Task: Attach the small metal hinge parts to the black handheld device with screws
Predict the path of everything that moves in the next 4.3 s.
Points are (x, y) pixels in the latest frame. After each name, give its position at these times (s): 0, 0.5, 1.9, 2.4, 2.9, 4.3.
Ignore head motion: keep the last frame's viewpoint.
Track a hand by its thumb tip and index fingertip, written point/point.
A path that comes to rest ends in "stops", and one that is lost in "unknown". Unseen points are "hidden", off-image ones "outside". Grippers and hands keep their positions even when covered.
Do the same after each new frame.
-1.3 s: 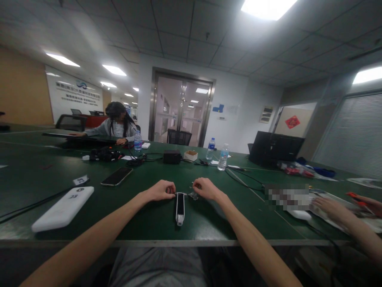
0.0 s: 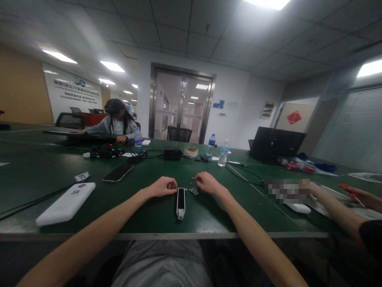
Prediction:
left hand: (178, 192)/(176, 189) (178, 192)/(174, 189) (175, 191)/(174, 189) (174, 191)/(175, 190) (171, 190)/(174, 189) (169, 189)/(175, 188)
right hand: (199, 183)/(196, 182) (196, 183)/(191, 181) (203, 182)/(205, 183) (204, 176)/(202, 173) (193, 183)/(191, 182) (187, 185)/(185, 186)

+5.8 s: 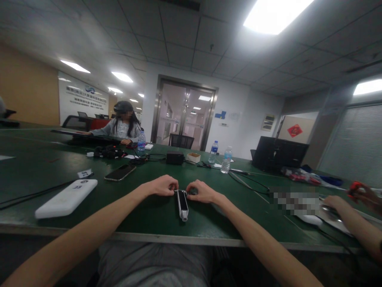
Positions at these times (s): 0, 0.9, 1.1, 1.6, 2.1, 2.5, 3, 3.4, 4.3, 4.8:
small metal hinge part: hidden (190, 182) (181, 185) (169, 186) (169, 190) (170, 193) stops
left hand: (173, 193)/(176, 193) (181, 183)/(181, 181) (184, 181)/(182, 182) (173, 179)/(172, 181) (172, 184)/(173, 186) (172, 188)/(172, 189) (171, 190)/(174, 189) (174, 192)/(174, 192) stops
right hand: (188, 196)/(187, 193) (194, 182)/(192, 180) (185, 184)/(184, 182) (190, 189)/(188, 188) (189, 193)/(188, 194) (189, 193)/(189, 194) (199, 182)/(197, 182) (200, 187)/(196, 184) (191, 191)/(190, 192) (189, 194)/(189, 193)

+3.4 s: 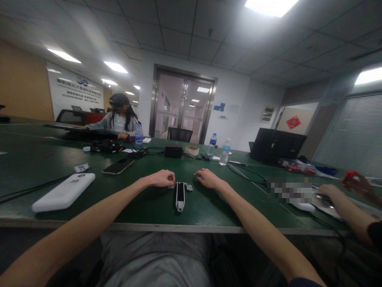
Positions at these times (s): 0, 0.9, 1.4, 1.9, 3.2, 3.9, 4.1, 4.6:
left hand: (173, 185)/(173, 185) (173, 185)/(173, 185) (173, 185)/(173, 185) (174, 185)/(173, 185) (183, 184)/(183, 180) (173, 181)/(174, 180) (174, 184)/(174, 183) (175, 186)/(174, 183)
right hand: (198, 179)/(195, 177) (189, 183)/(189, 184) (188, 186)/(188, 184) (205, 176)/(205, 175) (184, 180)/(187, 178) (196, 180)/(193, 180) (192, 186)/(190, 186) (189, 187)/(188, 188)

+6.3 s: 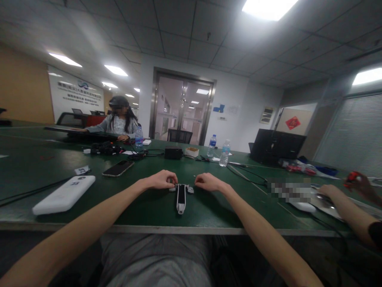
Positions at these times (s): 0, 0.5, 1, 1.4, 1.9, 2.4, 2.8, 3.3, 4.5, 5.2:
right hand: (197, 185)/(196, 186) (190, 189)/(190, 187) (189, 188)/(189, 187) stops

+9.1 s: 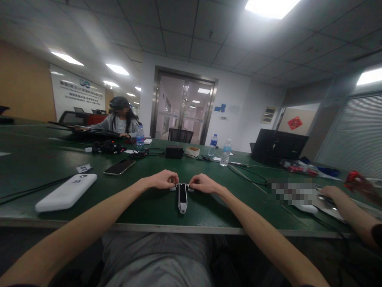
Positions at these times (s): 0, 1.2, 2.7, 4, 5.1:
right hand: (191, 186)/(190, 188) (190, 186)/(190, 185) (190, 186)/(190, 186) (198, 176)/(196, 176) (199, 180)/(196, 180)

